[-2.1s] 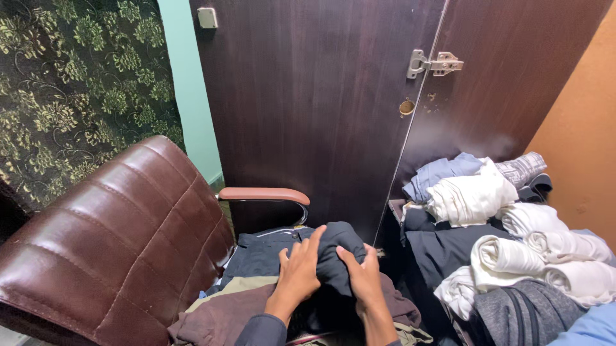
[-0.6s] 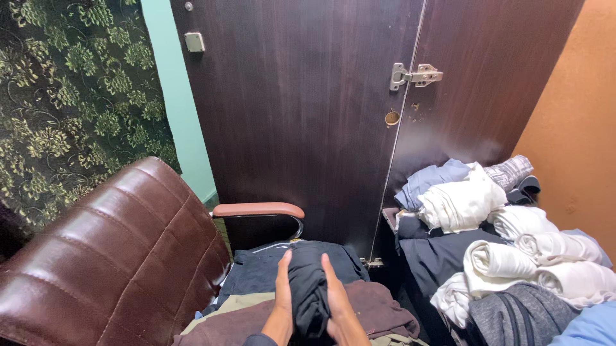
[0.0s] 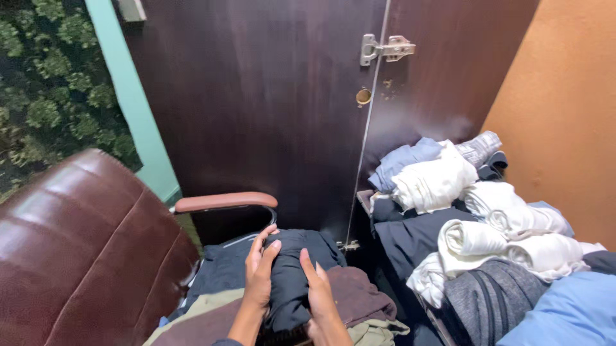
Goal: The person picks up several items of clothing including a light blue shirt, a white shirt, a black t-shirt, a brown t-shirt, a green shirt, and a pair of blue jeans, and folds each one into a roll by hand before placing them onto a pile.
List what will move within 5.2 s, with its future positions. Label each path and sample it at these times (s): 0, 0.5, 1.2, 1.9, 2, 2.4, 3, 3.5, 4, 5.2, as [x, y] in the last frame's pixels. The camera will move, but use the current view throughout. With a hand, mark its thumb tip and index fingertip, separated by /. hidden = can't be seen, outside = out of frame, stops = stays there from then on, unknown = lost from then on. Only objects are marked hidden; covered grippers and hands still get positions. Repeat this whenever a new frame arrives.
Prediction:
black t-shirt: [288, 281] [352, 248] [482, 186] [468, 217] stops
brown printed t-shirt: [342, 300] [342, 300] [342, 300] [342, 300] [342, 300] [342, 300] [342, 300] [273, 298] [253, 290] [243, 292]
left hand: [273, 245]/[275, 230] [351, 210]/[369, 211] [482, 180]/[481, 156] [431, 204]/[428, 179] [384, 212]/[385, 192] [266, 297]/[256, 290] [247, 326]/[245, 314] [229, 317]/[230, 313] [225, 273]/[219, 261] [57, 180]/[75, 166]
right hand: [305, 255]/[291, 255] [373, 234]/[382, 233] [495, 179]/[510, 192] [443, 195]/[464, 184] [398, 193]/[406, 186] [307, 306]/[309, 308] [320, 320]/[327, 317] [322, 301]/[323, 287] [327, 289]/[320, 260] [413, 152]/[394, 150]

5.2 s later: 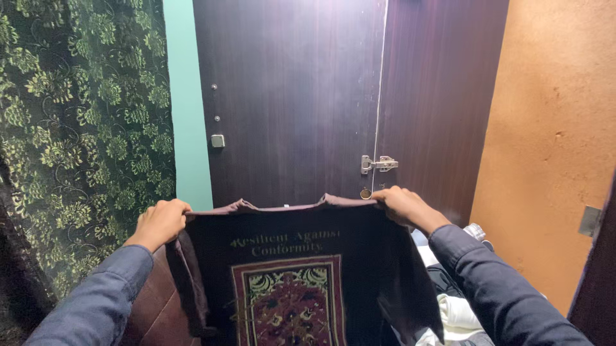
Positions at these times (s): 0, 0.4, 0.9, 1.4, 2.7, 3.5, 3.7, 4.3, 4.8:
brown printed t-shirt: [289, 279] [289, 274] [286, 278] [286, 267] [300, 242] [310, 250] [332, 244] [373, 262] [295, 274]
left hand: [183, 218]/[189, 212] [164, 217]/[171, 211] [150, 211]/[156, 207] [186, 200]/[195, 176] [294, 139]/[296, 147] [286, 161]/[294, 158] [307, 153]/[311, 142] [345, 170]/[342, 171] [275, 258]/[303, 257]
right hand: [386, 206]/[375, 205] [395, 193]/[384, 184] [400, 185]/[393, 184] [374, 190]/[372, 174] [303, 136]/[298, 146] [331, 177]/[326, 181] [340, 158]/[339, 163] [370, 172]/[373, 164] [294, 265]/[307, 271]

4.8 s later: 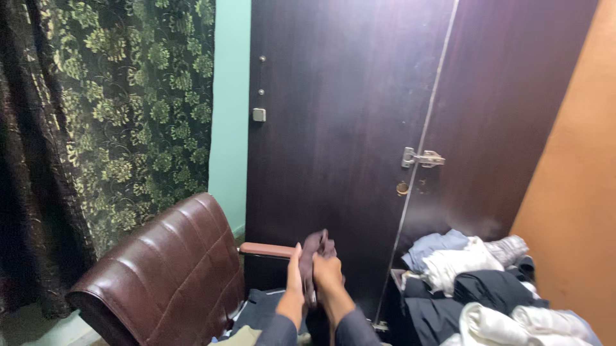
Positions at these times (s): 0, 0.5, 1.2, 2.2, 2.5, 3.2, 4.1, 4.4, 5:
brown printed t-shirt: [314, 261] [295, 290] [304, 307] [310, 305] [299, 307] [317, 301] [332, 316] [324, 303] [325, 298]
left hand: [298, 244]/[326, 248] [289, 280]/[293, 272] [291, 277]/[317, 281] [285, 265]/[297, 265] [283, 271]/[307, 278] [305, 266]/[314, 271] [314, 279]/[313, 271] [313, 262]/[318, 258] [323, 266]/[315, 252]
right hand: [315, 253]/[326, 261] [295, 274]/[304, 271] [312, 278]/[319, 274] [323, 278]/[327, 274] [313, 277]/[323, 268] [325, 274]/[320, 280] [343, 288]/[358, 288] [338, 272]/[333, 275] [328, 279]/[331, 281]

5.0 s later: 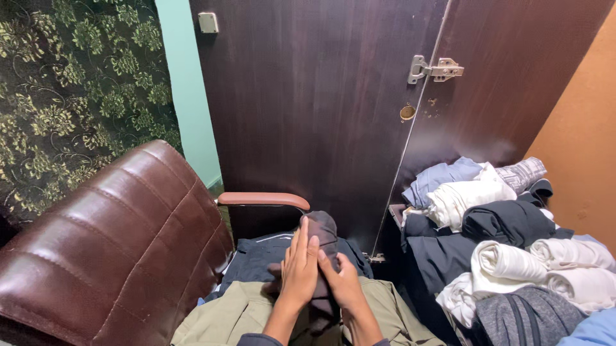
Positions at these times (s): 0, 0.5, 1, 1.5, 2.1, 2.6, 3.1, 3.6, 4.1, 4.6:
brown printed t-shirt: [322, 258] [305, 265] [332, 253] [425, 266] [539, 262] [549, 262] stops
olive green shirt: [245, 315] [245, 315] [245, 315] [245, 315] [245, 315] [245, 315] [245, 315] [300, 275] [302, 260] [317, 264]
left hand: [314, 242]/[303, 221] [281, 237]/[306, 236] [357, 228]/[344, 204] [469, 231]/[459, 213] [537, 239]/[548, 211] [496, 253]/[508, 215] [285, 281]/[286, 274] [256, 288]/[260, 266] [250, 241]/[247, 235] [207, 155]/[207, 153]
right hand: [322, 254]/[326, 253] [327, 243]/[315, 249] [378, 239]/[359, 231] [478, 278]/[457, 266] [558, 251]/[590, 244] [492, 226]/[515, 224] [333, 270]/[321, 263] [331, 276]/[334, 280] [347, 260]/[346, 248] [414, 182]/[412, 178]

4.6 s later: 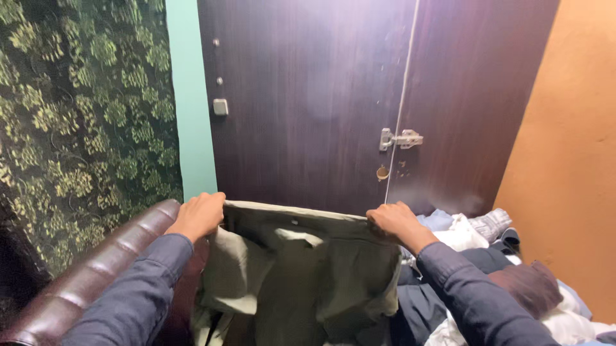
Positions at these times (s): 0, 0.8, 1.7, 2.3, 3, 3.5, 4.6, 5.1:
olive green shirt: [298, 279] [301, 250] [299, 227] [334, 235] [313, 231] [306, 290] [291, 316] [298, 313]
left hand: [217, 208]/[217, 207] [201, 174]/[207, 163] [303, 137]/[287, 125] [360, 219]/[322, 180] [288, 217]/[281, 198] [286, 266]/[284, 244] [270, 277]/[278, 278] [277, 279]/[291, 279]
right hand: [377, 225]/[376, 222] [388, 183]/[387, 162] [318, 124]/[321, 129] [335, 148]/[343, 143] [326, 206]/[340, 195] [302, 256]/[304, 265] [294, 291]/[302, 288] [307, 288]/[308, 286]

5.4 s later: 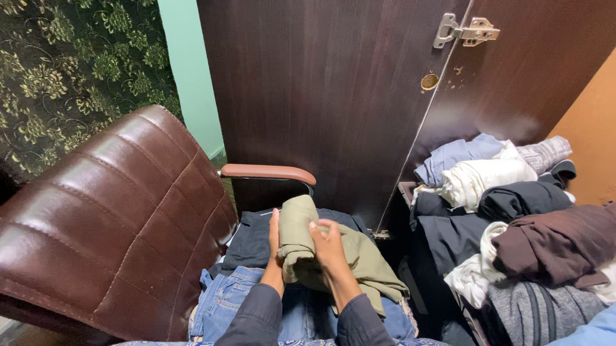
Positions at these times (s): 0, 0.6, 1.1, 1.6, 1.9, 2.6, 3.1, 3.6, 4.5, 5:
olive green shirt: [298, 238] [306, 239] [302, 238] [304, 237] [303, 242] [307, 240] [316, 233] [395, 206] [495, 169] [558, 155]
left hand: [275, 210]/[297, 208] [282, 211]/[295, 201] [277, 211]/[302, 214] [276, 206]/[306, 205] [272, 210]/[293, 209] [285, 212]/[303, 206] [297, 198]/[312, 190] [395, 177]/[394, 170] [494, 137]/[493, 128] [491, 161]/[498, 142]
right hand: [314, 225]/[317, 222] [314, 225]/[314, 219] [318, 225]/[320, 226] [321, 219]/[307, 221] [315, 223]/[321, 223] [326, 223]/[308, 225] [341, 220]/[315, 228] [416, 200]/[403, 198] [526, 160]/[535, 173] [554, 144]/[587, 165]

